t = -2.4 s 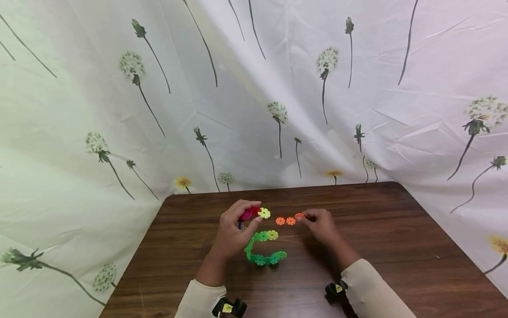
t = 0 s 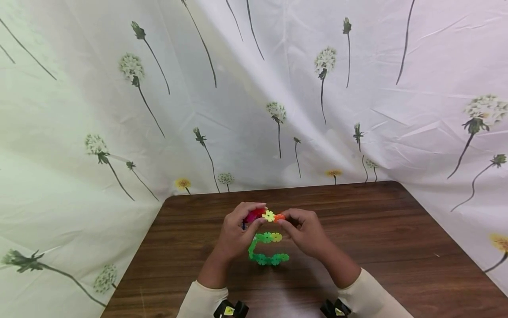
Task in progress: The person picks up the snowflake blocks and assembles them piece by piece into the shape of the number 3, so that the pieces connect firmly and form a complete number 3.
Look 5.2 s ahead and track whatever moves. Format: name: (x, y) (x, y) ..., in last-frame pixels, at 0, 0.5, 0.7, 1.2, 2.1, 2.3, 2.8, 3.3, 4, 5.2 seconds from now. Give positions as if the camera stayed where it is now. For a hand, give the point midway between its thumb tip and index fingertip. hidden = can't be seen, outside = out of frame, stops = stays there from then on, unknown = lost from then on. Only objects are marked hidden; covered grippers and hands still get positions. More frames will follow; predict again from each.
multicolored snowflake block assembly: (262, 238) (263, 239) (263, 240) (264, 242) (261, 238) (262, 238) (263, 238) (263, 236) (258, 226) (259, 227)
orange snowflake block: (279, 217) (279, 218) (279, 218) (279, 217) (275, 213) (277, 213) (278, 210) (276, 210) (269, 203) (272, 203)
orange snowflake block: (290, 221) (290, 221) (290, 221) (290, 221) (290, 221) (290, 221) (290, 221) (290, 220) (294, 225) (299, 228)
left hand: (255, 213) (256, 211) (257, 211) (258, 211) (259, 210) (262, 210) (264, 210) (264, 209) (256, 202) (258, 202)
right hand: (267, 223) (265, 225) (265, 225) (265, 224) (272, 217) (277, 215) (281, 218) (278, 222) (283, 227) (286, 228)

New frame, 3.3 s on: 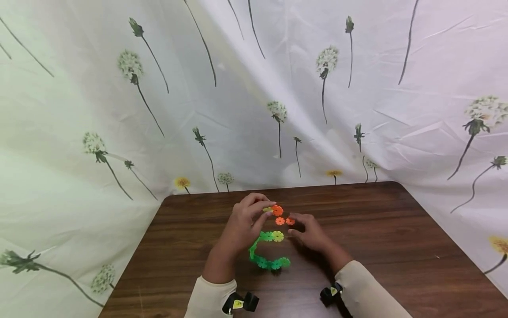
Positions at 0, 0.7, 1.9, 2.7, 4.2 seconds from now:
multicolored snowflake block assembly: (264, 237) (259, 227) (259, 228) (259, 229) (263, 231)
orange snowflake block: (290, 221) (294, 225) (299, 229) (284, 218) (282, 212)
left hand: (264, 209) (256, 203) (258, 202) (258, 204) (264, 205)
right hand: (278, 223) (283, 227) (285, 228) (274, 217) (272, 212)

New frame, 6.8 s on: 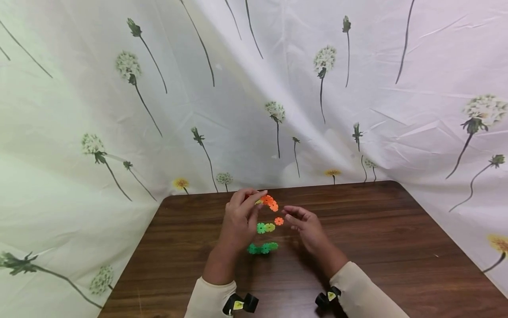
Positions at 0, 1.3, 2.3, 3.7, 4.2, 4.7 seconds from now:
orange snowflake block: (279, 221) (283, 226) (289, 224) (284, 210) stops
right hand: (275, 212) (274, 226) (275, 227) (270, 214) stops

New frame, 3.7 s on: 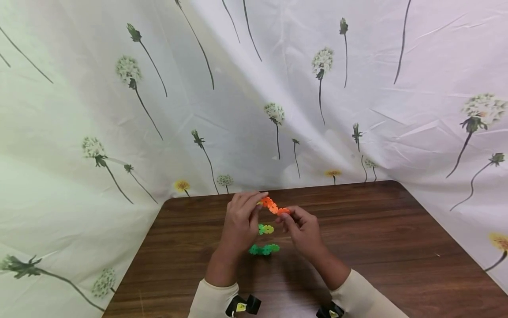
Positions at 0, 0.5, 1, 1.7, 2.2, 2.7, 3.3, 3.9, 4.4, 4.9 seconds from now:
multicolored snowflake block assembly: (260, 230) (260, 231) (261, 231) (262, 230) (263, 231) (264, 231) (264, 232) (267, 231) (268, 234) (270, 236)
orange snowflake block: (267, 202) (267, 202) (268, 202) (270, 203) (270, 204) (269, 206) (267, 207) (270, 210) (273, 211) (277, 219)
orange snowflake block: (273, 208) (272, 208) (273, 208) (275, 209) (275, 210) (275, 214) (272, 217) (275, 221) (277, 221) (281, 228)
orange snowflake block: (283, 211) (282, 211) (282, 211) (284, 212) (283, 213) (284, 221) (278, 226) (281, 232) (284, 230) (285, 238)
left hand: (255, 200) (254, 199) (255, 200) (257, 200) (257, 200) (256, 201) (255, 203) (260, 204) (263, 205) (266, 207)
right hand: (270, 215) (270, 215) (270, 215) (270, 216) (269, 216) (278, 206) (255, 212) (251, 219) (249, 216) unknown

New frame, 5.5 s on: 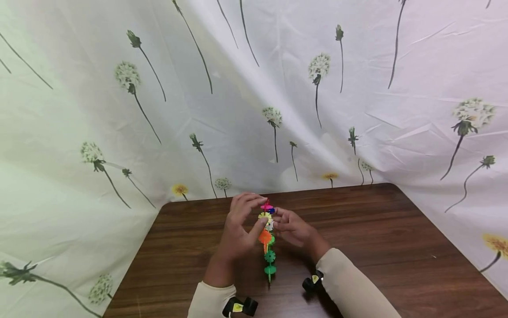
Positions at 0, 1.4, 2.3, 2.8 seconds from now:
multicolored snowflake block assembly: (271, 240) (297, 235) (301, 240) (301, 238)
orange snowflake block: (265, 236) (266, 212) (276, 219) (282, 219)
orange snowflake block: (265, 242) (266, 221) (274, 226) (279, 223)
orange snowflake block: (265, 249) (265, 230) (273, 233) (276, 228)
left hand: (257, 209) (228, 231) (234, 245) (238, 249)
right hand: (259, 219) (287, 224) (291, 231) (294, 232)

